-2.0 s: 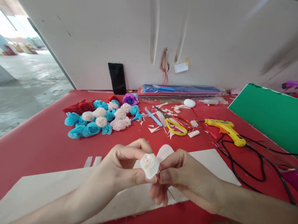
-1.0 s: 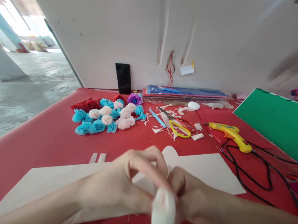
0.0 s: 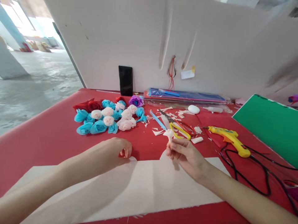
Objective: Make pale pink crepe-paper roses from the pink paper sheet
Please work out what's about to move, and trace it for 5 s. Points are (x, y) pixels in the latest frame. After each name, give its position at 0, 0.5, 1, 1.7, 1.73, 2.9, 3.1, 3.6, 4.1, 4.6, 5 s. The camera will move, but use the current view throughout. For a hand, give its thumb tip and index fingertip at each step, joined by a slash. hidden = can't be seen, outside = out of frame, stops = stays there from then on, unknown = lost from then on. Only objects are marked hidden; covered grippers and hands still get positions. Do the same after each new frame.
pale pink paper rose on wire stem: (169, 134) (175, 192) (174, 164) (172, 161) (171, 160) (162, 140) (161, 142) (161, 133) (164, 133) (161, 136) (159, 138)
pale pink crepe-paper petal: (132, 161) (150, 153) (172, 137) (175, 144) (175, 143) (172, 132) (174, 135) (172, 138) (170, 141) (171, 145) (170, 146)
left hand: (132, 155)/(133, 149) (147, 149)/(145, 156) (169, 150)/(181, 156) (179, 160)/(196, 170) (178, 160)/(195, 168) (165, 146)/(178, 145) (165, 149)/(183, 151) (161, 145)/(172, 137) (166, 146)/(176, 146) (165, 143)/(179, 137) (166, 148)/(174, 146)
right hand: (168, 142)/(167, 150) (175, 175)/(168, 170) (169, 163)/(161, 154) (159, 160)/(159, 163) (159, 159)/(159, 160) (152, 152)/(158, 152) (153, 151)/(158, 149) (155, 147)/(154, 140) (157, 151)/(158, 152) (153, 160)/(156, 157) (153, 161)/(156, 158)

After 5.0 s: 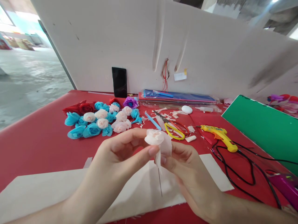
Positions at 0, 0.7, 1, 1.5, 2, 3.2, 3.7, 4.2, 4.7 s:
pale pink paper rose on wire stem: (155, 138) (158, 131) (154, 133) (151, 137) (147, 140) (142, 152) (141, 164) (142, 168) (138, 162)
pale pink crepe-paper petal: (165, 145) (166, 141) (164, 142) (162, 144) (159, 145) (152, 148) (153, 162) (159, 163) (153, 158)
left hand: (161, 146)/(169, 144) (164, 148)/(165, 150) (163, 147)/(161, 156) (157, 144)/(159, 153) (157, 145)/(160, 153) (156, 145)/(154, 160) (145, 161)/(154, 171) (154, 159)/(156, 170) (143, 155)/(150, 166)
right hand: (150, 160)/(153, 157) (155, 152)/(155, 153) (152, 160)/(154, 158) (150, 159)/(150, 163) (146, 164)/(148, 155) (156, 155)/(155, 166) (167, 161)/(158, 173) (162, 160)/(155, 172) (161, 161)/(159, 169)

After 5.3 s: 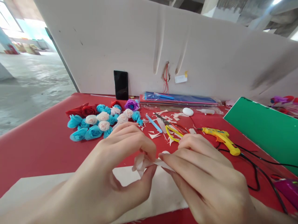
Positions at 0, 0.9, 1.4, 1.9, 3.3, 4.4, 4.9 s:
pale pink paper rose on wire stem: (142, 164) (144, 150) (153, 151) (157, 173) (164, 204) (172, 191) (168, 184)
left hand: (146, 157)/(150, 172) (150, 133)/(142, 155) (143, 126)/(150, 143) (163, 156)/(160, 180) (160, 168)/(162, 192) (153, 176)/(151, 190) unknown
right hand: (173, 162)/(162, 171) (160, 152)/(152, 157) (164, 147)/(155, 160) (162, 158)/(162, 179) (172, 171)/(166, 182) (188, 161)/(170, 170) (180, 157)/(169, 168)

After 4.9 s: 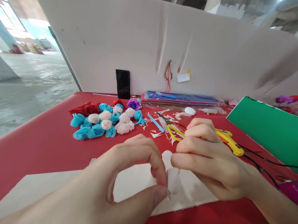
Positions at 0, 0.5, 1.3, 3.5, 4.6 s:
pale pink paper rose on wire stem: (172, 184) (167, 181) (163, 163) (155, 156) (157, 151)
right hand: (184, 157)/(172, 167) (181, 159)/(170, 170) (179, 151)/(170, 158) (171, 166)/(162, 157) (173, 160)/(164, 158)

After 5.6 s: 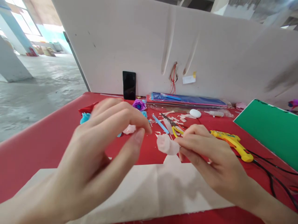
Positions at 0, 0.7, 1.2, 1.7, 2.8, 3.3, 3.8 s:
pale pink paper rose on wire stem: (167, 145) (183, 179) (180, 164) (175, 145) (164, 176) (168, 196) (169, 189)
left hand: (136, 127)/(149, 141) (168, 166)/(181, 177) (164, 153)/(172, 163) (156, 146)/(160, 141) unknown
right hand: (179, 146)/(172, 156) (175, 155)/(173, 171) (175, 155)/(170, 168) (169, 147)/(167, 162) (179, 157)/(169, 163) (179, 174)/(174, 182) (178, 174)/(176, 186)

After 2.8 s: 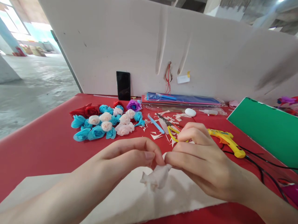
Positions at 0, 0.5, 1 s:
pale pink paper rose on wire stem: (156, 178) (160, 198) (162, 191)
right hand: (171, 157)/(162, 164) (171, 175)/(167, 183) (170, 174)/(168, 187)

